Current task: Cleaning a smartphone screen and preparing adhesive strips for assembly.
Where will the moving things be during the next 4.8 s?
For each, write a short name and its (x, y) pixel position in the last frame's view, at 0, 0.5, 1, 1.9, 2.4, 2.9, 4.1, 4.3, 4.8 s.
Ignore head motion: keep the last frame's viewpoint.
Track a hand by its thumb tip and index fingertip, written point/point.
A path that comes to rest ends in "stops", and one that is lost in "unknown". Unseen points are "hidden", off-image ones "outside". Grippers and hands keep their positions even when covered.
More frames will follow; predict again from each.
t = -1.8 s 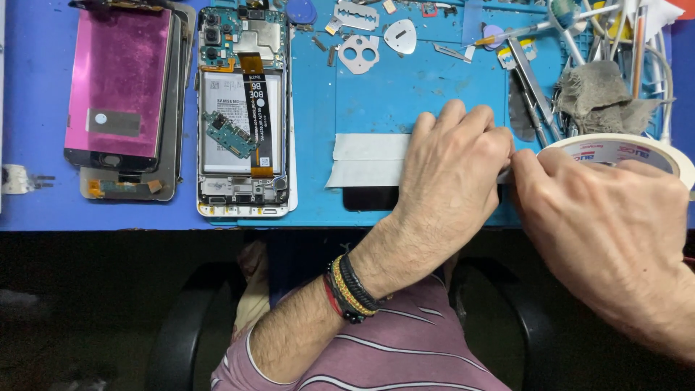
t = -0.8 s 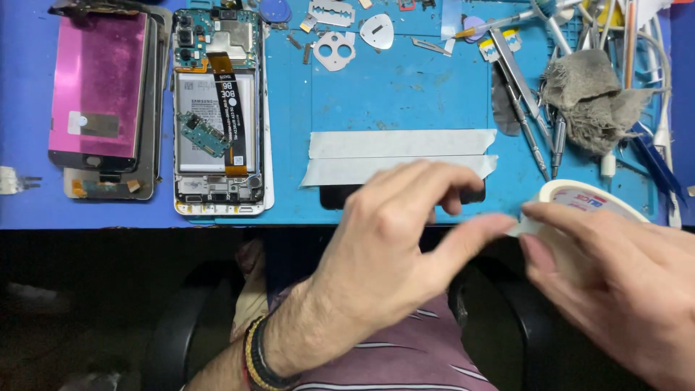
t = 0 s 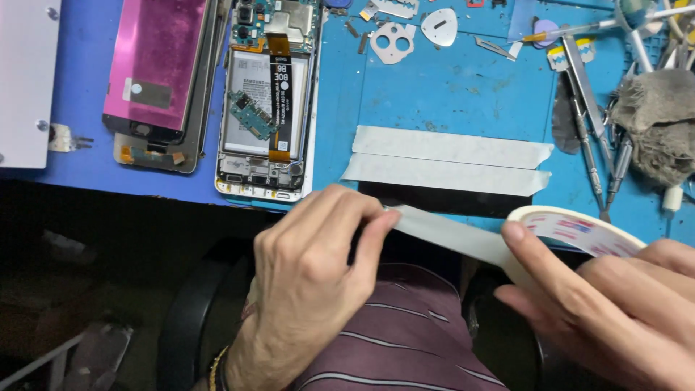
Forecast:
masking tape roll: (573, 241) (633, 220) (625, 204) (619, 203) (620, 203) (618, 204) (615, 204) (616, 204) (622, 201)
left hand: (399, 220)/(379, 224) (349, 200)/(328, 209) (355, 192)/(335, 197) (355, 192)/(337, 196) (355, 191)/(336, 194) (354, 192)/(336, 195) (353, 192)/(334, 196) (352, 192)/(334, 195) (355, 197)/(325, 200)
right hand: (526, 292)/(516, 236) (596, 270)/(573, 227) (578, 243)/(551, 208) (572, 243)/(535, 204) (577, 244)/(537, 206) (581, 243)/(539, 209) (593, 237)/(533, 203) (595, 236)/(539, 207) (600, 231)/(542, 200)

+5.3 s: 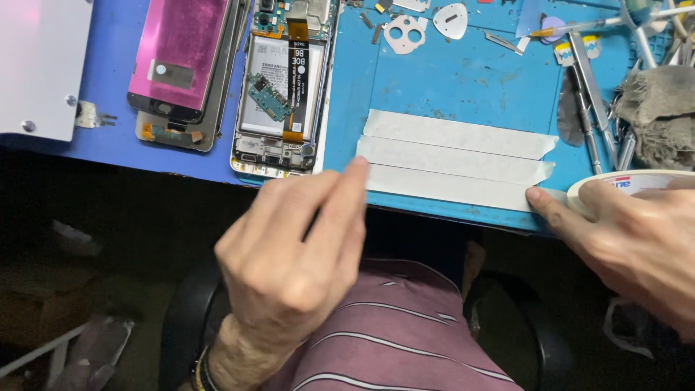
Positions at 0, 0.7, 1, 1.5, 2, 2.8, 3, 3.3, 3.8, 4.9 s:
masking tape roll: (630, 190) (630, 194) (639, 196) (661, 199) (664, 199) hidden hidden hidden hidden hidden
left hand: (360, 195)/(357, 161) (498, 287)/(478, 169) (474, 270)/(446, 164) (552, 290)/(545, 169) (545, 283)/(543, 159) (518, 296)/(548, 193) (523, 299)/(547, 193) (521, 292)/(552, 194) (521, 215)/(521, 188) (557, 195)/(556, 189)
right hand: (581, 227)/(537, 187) (579, 239)/(535, 188) (584, 244)/(538, 188) (586, 240)/(556, 192) (583, 247)/(559, 197) (579, 236)/(601, 223) (591, 224)/(621, 222) (575, 210)/(615, 204) (578, 200)/(607, 205) (586, 225)/(596, 215)

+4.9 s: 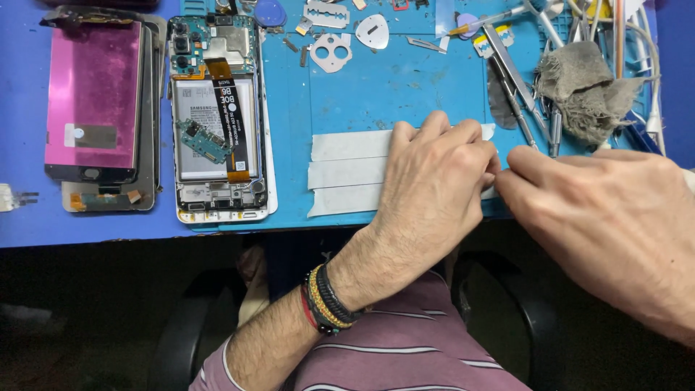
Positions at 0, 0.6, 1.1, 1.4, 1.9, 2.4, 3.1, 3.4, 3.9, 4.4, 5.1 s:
masking tape roll: hidden (558, 280) (600, 300) outside hidden hidden hidden hidden hidden hidden hidden
phone screen with masking tape strips: (369, 172) (369, 172) (369, 172) (369, 172) (369, 172) (410, 133) (401, 137) (332, 156) (415, 231) (420, 240) (418, 246)
left hand: (488, 178)/(486, 173) (479, 163)/(503, 153) (497, 322)/(485, 288) (466, 305)/(464, 291) (439, 208)/(467, 182) (443, 172)/(432, 80) (454, 160)/(438, 111) (361, 99)/(365, 67) (455, 198)/(460, 175) (451, 209)/(454, 197) (452, 207)/(449, 201)
right hand: (521, 200)/(528, 190) (519, 332)/(474, 304) (619, 272)/(637, 244) outside outside outside outside/(686, 266) outside (458, 162)/(465, 146) (451, 158)/(440, 122) (410, 134)/(418, 144)

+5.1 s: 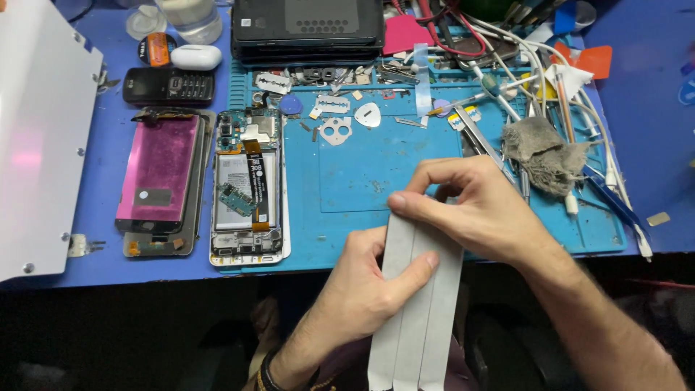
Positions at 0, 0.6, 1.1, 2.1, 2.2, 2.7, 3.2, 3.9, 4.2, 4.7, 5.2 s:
phone screen with masking tape strips: (418, 302) (411, 262) (411, 273) (436, 256) (436, 259) (438, 259) (438, 269) (419, 280) (419, 282) (421, 289) (420, 293)
grey cleaning rag: (543, 154) (546, 147) (597, 106) (577, 110) stops
small metal scissors: hidden hidden (546, 133) (546, 133) (546, 133) (527, 139) (510, 145) (569, 124) (524, 188) (511, 208) (500, 202)
left hand: (435, 261)/(434, 258) (423, 208)/(431, 202) (445, 216)/(449, 210) (446, 221)/(452, 209) (449, 225)/(453, 212) (454, 225)/(457, 216) (445, 223)/(450, 183) (436, 230)/(439, 204) (439, 233)/(441, 205) (443, 239)/(443, 210) (441, 244)/(451, 199)
right hand: (398, 205)/(407, 212) (549, 162)/(560, 129) (611, 132)/(625, 96) (515, 155)/(541, 161) (516, 159)/(538, 164) (511, 164)/(525, 159) (521, 161)/(531, 143) (548, 144)/(578, 123) (511, 223)/(515, 194) (502, 262)/(494, 213) (496, 256)/(487, 203)

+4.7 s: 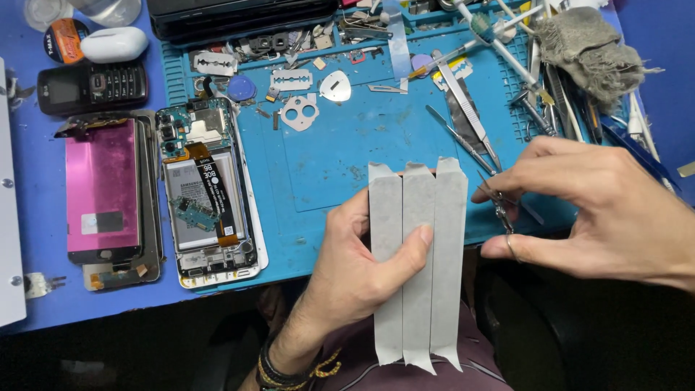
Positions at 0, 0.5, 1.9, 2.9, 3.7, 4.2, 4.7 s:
phone screen with masking tape strips: (417, 265) (413, 269) (412, 269) (410, 272) (408, 276) stops
small metal scissors: (500, 209) (485, 204) (467, 202) (477, 204) (475, 206) (481, 200) (467, 208)
left hand: (427, 234)/(428, 196) (424, 241)/(434, 185) (422, 241)/(431, 179) (425, 249)/(434, 175) (424, 253)/(437, 175) (422, 251)/(435, 176) (426, 255)/(440, 183)
right hand: (496, 247)/(487, 191) (490, 241)/(478, 181) (486, 233)/(473, 172) (504, 226)/(462, 167) (515, 224)/(463, 171) (519, 219)/(469, 160) (503, 234)/(455, 170)

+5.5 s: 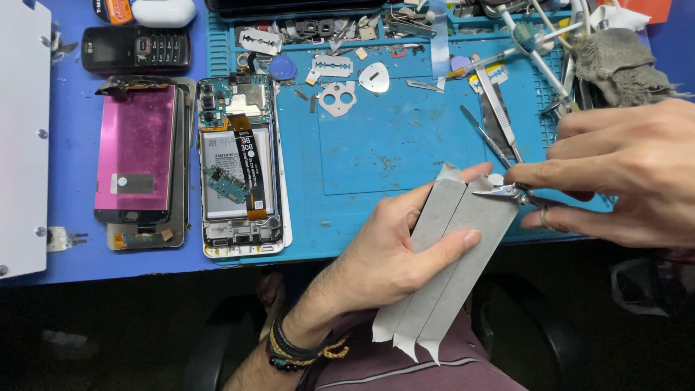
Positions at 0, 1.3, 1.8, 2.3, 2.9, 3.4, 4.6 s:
phone screen with masking tape strips: (445, 265) (444, 266) (444, 266) (443, 268) (432, 282) (433, 278) (410, 201)
small metal scissors: (519, 195) (500, 197) (503, 193) (499, 194) (510, 207) (521, 185) (479, 221)
left hand: (475, 239)/(488, 172) (479, 242)/(486, 167) (477, 240)/(481, 183) (479, 243)/(485, 194) (480, 269)/(492, 241) (480, 266)/(491, 237) (457, 232)/(456, 218)
right hand: (538, 223)/(502, 171) (513, 236)/(484, 177) (515, 227)/(484, 176) (513, 230)/(482, 179) (534, 243)/(509, 189) (548, 210)/(521, 172) (510, 242)/(491, 200)

